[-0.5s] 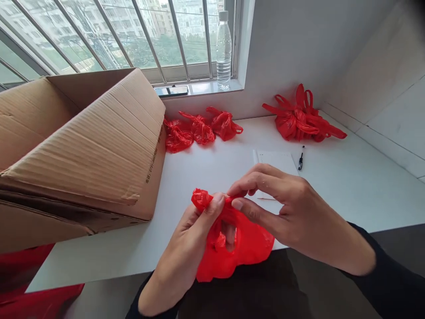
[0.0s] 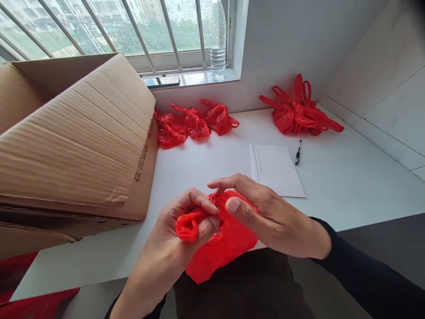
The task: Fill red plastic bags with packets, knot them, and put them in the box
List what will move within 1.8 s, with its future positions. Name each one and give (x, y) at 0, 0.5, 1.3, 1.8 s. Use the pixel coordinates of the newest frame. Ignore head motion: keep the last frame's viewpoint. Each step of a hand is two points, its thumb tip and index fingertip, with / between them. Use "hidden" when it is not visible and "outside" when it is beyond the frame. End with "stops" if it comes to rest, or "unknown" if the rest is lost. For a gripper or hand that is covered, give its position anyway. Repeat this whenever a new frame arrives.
red plastic bag: (222, 241) (224, 237) (207, 203) (207, 202)
left hand: (222, 212)/(213, 215) (205, 210)/(217, 205) unknown
right hand: (224, 206)/(208, 188) (213, 202)/(203, 203) (237, 172)/(237, 179) (215, 211)/(218, 210)

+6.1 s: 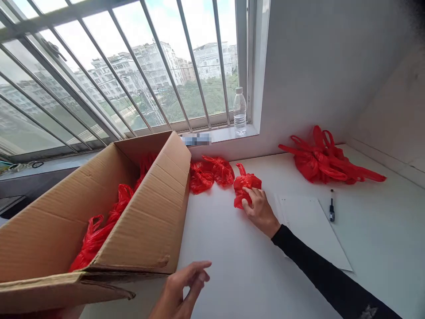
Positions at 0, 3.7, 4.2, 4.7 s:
red plastic bag: (221, 172) (221, 172) (219, 172) (228, 194)

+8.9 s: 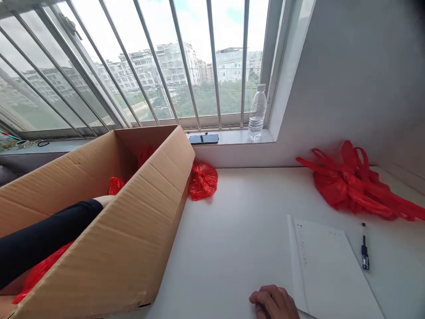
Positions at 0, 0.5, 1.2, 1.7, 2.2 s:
red plastic bag: (203, 181) (203, 181) (205, 210) outside outside

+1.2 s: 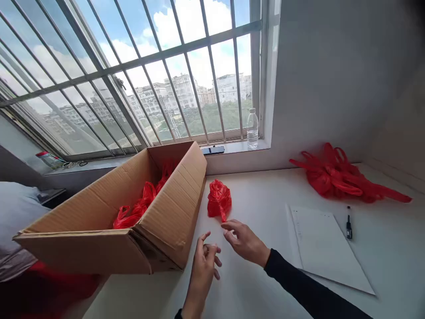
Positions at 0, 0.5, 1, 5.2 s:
red plastic bag: (219, 199) (256, 271) (261, 271) (254, 287)
left hand: (215, 240)/(211, 232) (246, 270)/(249, 273) (246, 271)/(248, 262) (222, 280)/(226, 295)
right hand: (224, 233)/(219, 230) (265, 269)/(256, 264) (278, 262)/(272, 259) unknown

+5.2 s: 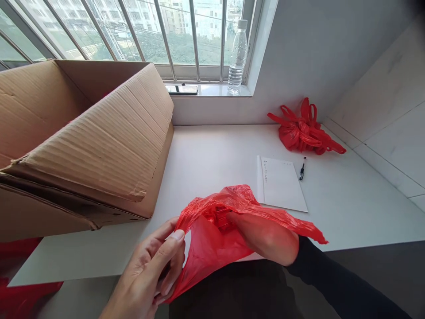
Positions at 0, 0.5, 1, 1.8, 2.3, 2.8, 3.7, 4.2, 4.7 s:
red plastic bag: (219, 226) (225, 219) (239, 221) (244, 215) (250, 229) (241, 233) (229, 217) (225, 219) (228, 218)
left hand: (184, 228)/(190, 240) (187, 228)/(170, 210) unknown

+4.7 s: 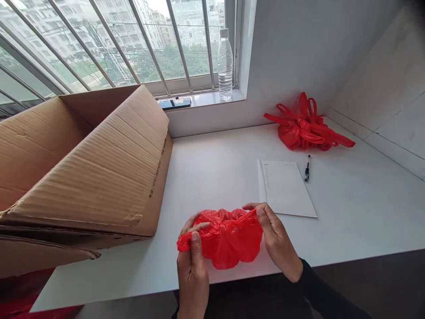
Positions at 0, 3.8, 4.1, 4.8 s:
red plastic bag: (292, 134) (292, 134) (292, 134) (231, 180)

